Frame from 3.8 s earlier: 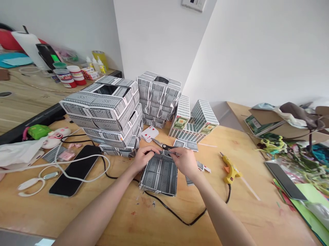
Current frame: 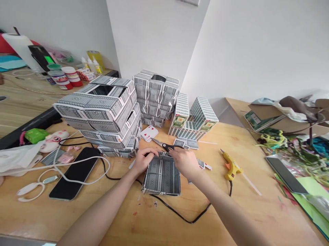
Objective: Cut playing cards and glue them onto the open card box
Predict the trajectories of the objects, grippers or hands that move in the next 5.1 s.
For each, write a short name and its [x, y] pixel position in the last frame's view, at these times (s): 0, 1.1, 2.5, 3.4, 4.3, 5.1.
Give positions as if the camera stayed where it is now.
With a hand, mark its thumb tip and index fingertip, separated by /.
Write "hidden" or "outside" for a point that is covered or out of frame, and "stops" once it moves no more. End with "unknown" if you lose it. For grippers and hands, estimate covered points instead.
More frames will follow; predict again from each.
folded playing card: [166, 154] [166, 155] [170, 155] [170, 156] [170, 156] [174, 161]
left hand: [155, 154]/[158, 158] [154, 154]/[159, 157] [167, 158]/[165, 156] [168, 159]/[167, 155] [168, 159]/[166, 157] [169, 157]/[169, 157]
right hand: [176, 155]/[172, 158] [173, 155]/[173, 158] [175, 154]/[171, 157] [177, 154]/[172, 156] [177, 158]/[173, 159] [173, 165]/[174, 155]

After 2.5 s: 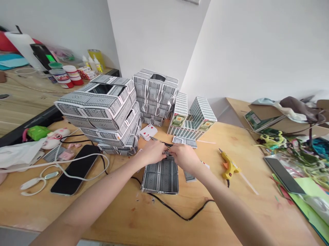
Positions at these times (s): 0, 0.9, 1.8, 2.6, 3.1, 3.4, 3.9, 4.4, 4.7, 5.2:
folded playing card: [168, 154] [169, 154] [169, 155] [172, 160] [174, 162] [175, 161] stops
left hand: [166, 156]/[164, 155] [167, 157]/[165, 154] [166, 158]/[165, 156] [167, 156]/[167, 156] [172, 158]/[172, 160] [172, 155]/[176, 156] [173, 154]/[173, 156] [170, 155]/[168, 156] [173, 153]/[174, 154] [173, 155]/[172, 154]
right hand: [174, 153]/[169, 156] [176, 152]/[170, 155] [175, 156]/[171, 158] [171, 163]/[172, 154] [173, 167]/[171, 156] [174, 167]/[171, 162] [176, 168]/[173, 165] [176, 167]/[171, 158] [175, 168]/[171, 162] [175, 167]/[171, 161]

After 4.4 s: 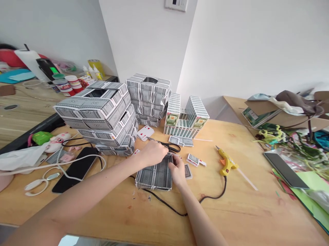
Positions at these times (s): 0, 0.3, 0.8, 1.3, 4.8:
folded playing card: [169, 158] [169, 157] [169, 157] [168, 156] [164, 152]
right hand: [171, 165]/[167, 156] [170, 165]/[167, 160] [170, 165]/[166, 159] [170, 165]/[165, 156] [170, 152]/[166, 154]

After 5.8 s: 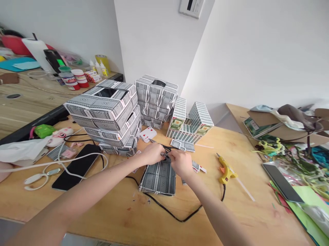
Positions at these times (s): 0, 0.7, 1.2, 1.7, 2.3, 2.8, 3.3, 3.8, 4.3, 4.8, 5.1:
folded playing card: [176, 143] [176, 143] [176, 143] [176, 143] [176, 143] [176, 143] [176, 143] [176, 144] [178, 145] [174, 148] [167, 151]
left hand: [164, 159]/[163, 159] [160, 157]/[164, 156] [160, 158]/[162, 159] [162, 154]/[162, 156] [162, 155]/[163, 158] [157, 155]/[162, 152] [158, 151]/[163, 150] [156, 150]/[159, 152] [155, 151]/[156, 156] stops
right hand: [172, 155]/[169, 157] [174, 157]/[171, 157] [177, 157]/[173, 153] [171, 153]/[167, 152] [166, 154]/[166, 158] [168, 152]/[167, 155] [179, 150]/[173, 145] [177, 149]/[175, 145] [178, 149]/[177, 142] [178, 149]/[173, 146] [172, 153]/[166, 151]

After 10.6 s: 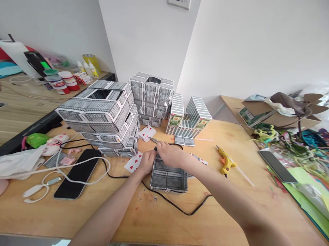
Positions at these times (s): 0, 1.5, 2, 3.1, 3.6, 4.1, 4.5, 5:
left hand: [156, 151]/[154, 160] [158, 159]/[165, 151] [157, 160]/[163, 154] [158, 158]/[160, 151] [158, 157]/[159, 154] stops
right hand: [163, 153]/[160, 150] [168, 150]/[167, 150] [168, 150]/[165, 152] [173, 153]/[170, 154] [163, 152]/[164, 153] stops

